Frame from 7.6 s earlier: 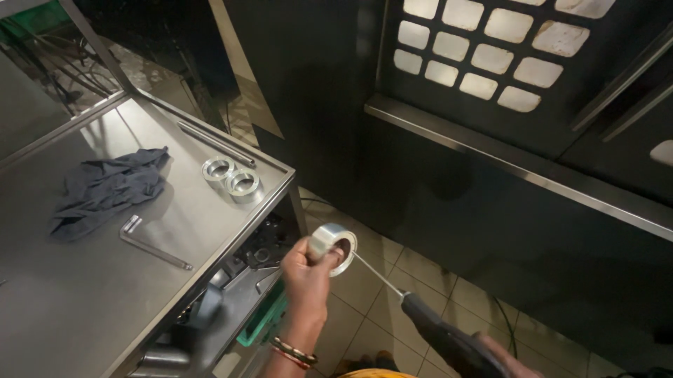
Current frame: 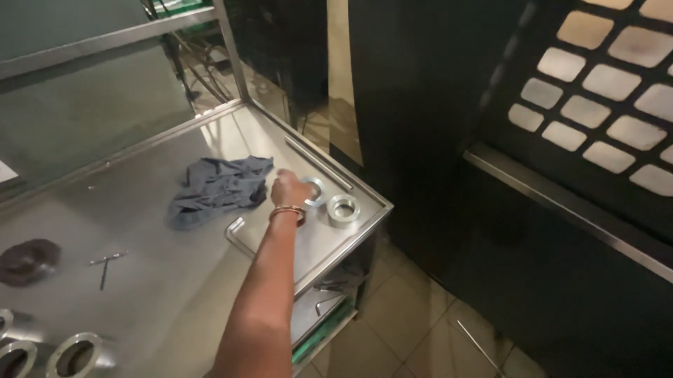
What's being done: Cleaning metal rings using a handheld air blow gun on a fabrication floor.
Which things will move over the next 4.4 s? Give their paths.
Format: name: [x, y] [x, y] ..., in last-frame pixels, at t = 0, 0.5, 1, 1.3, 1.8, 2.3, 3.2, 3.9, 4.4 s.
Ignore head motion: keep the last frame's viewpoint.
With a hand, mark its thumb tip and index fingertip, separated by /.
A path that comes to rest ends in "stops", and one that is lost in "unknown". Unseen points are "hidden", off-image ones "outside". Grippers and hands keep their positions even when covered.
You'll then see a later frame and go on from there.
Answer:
shiny metal ring: [312, 191] [400, 262] [461, 304] [457, 293] [457, 292] [465, 301] [453, 296] [444, 294] [452, 300]
left hand: [305, 185]/[284, 177] [399, 258]/[399, 252] [464, 313]/[463, 302] [460, 295]/[459, 284] [463, 299]/[461, 287] [467, 309]/[467, 298] [457, 297]/[457, 287] [449, 294]/[448, 286] [458, 305]/[456, 295]

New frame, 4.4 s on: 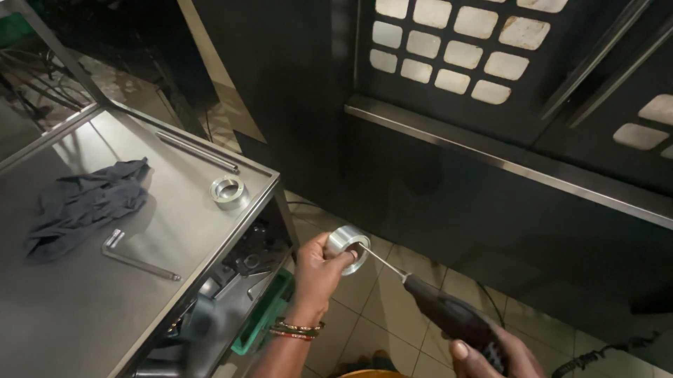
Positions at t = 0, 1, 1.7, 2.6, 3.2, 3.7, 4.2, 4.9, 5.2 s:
black air blow gun: [449, 314] [440, 331] [447, 327] [433, 332] [427, 335] [438, 334] [441, 331] [447, 328] [448, 326]
shiny metal ring: [348, 249] [338, 237] [335, 243] [330, 240] [325, 242] [334, 242] [341, 243] [329, 241] [331, 240]
left hand: [353, 251]/[350, 243] [343, 240]/[338, 230] [337, 242]/[335, 231] [333, 240]/[330, 229] [327, 243]/[322, 232] [341, 245]/[335, 233] [348, 247]/[344, 236] [329, 241]/[326, 228] [333, 241]/[329, 229]
right hand: [454, 344]/[459, 326] [448, 363]/[454, 339] [448, 354]/[463, 333] [446, 353]/[455, 343] [440, 359]/[438, 324] [475, 375]/[452, 346] [460, 364]/[455, 329] [462, 363]/[463, 334] [457, 362]/[464, 333]

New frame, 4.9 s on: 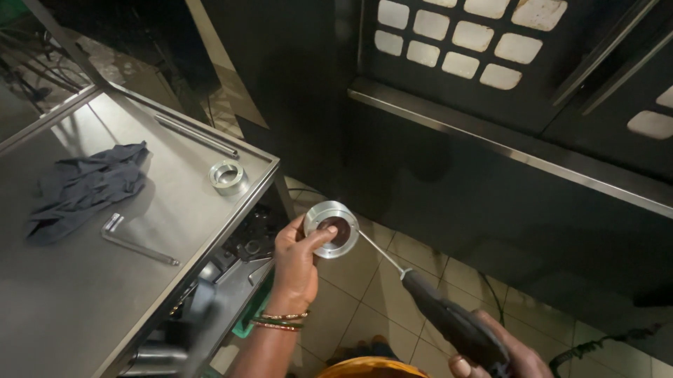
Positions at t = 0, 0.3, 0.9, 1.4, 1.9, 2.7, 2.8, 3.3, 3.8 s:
black air blow gun: [449, 318] [449, 316] [447, 323] [429, 330] [438, 321] [432, 334] [432, 331] [438, 328] [447, 327]
right hand: [463, 353]/[465, 324] [458, 351]/[466, 323] [475, 356]/[460, 321] [466, 366]/[449, 335] [511, 340]/[474, 316] [479, 362]/[456, 334] [469, 353]/[458, 327] [486, 329]/[477, 328] [497, 331]/[467, 329]

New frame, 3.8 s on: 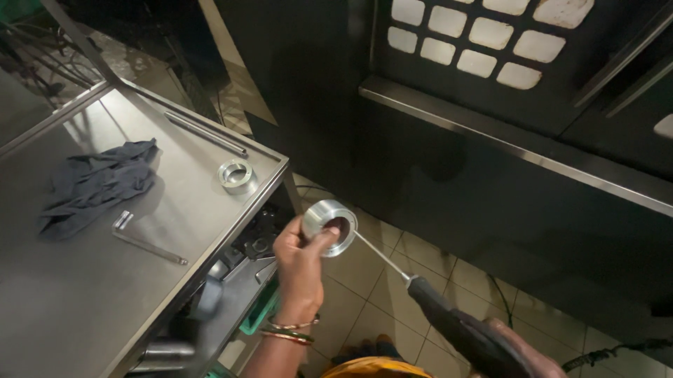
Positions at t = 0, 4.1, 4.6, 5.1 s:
black air blow gun: [454, 327] hidden hidden [467, 315]
shiny metal ring: [237, 176] [261, 171] [329, 217] [401, 243]
left hand: [336, 231]/[330, 219] [255, 167]/[244, 164] [328, 220]/[326, 212] [400, 249]/[398, 241]

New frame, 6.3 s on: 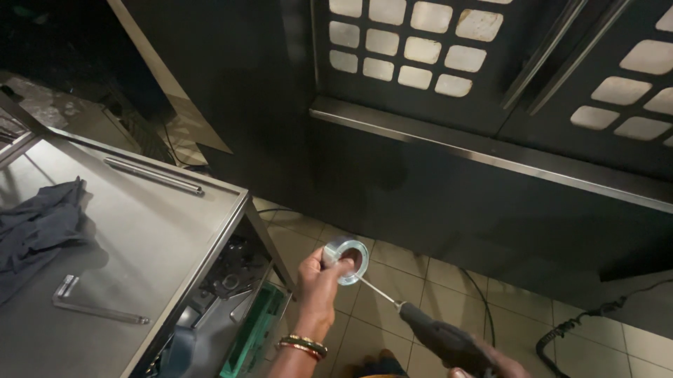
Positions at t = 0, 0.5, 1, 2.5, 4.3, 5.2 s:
shiny metal ring: [346, 260] [346, 264] [341, 262] [322, 265] [315, 256] [325, 261]
left hand: [350, 263]/[347, 252] [349, 262]/[349, 256] [345, 259]/[343, 256] [324, 259]/[323, 252] [318, 258]/[312, 247] [330, 266]/[326, 255]
right hand: [454, 365]/[456, 336] [455, 360]/[461, 330] [456, 353]/[466, 336] [471, 364]/[457, 334] unknown

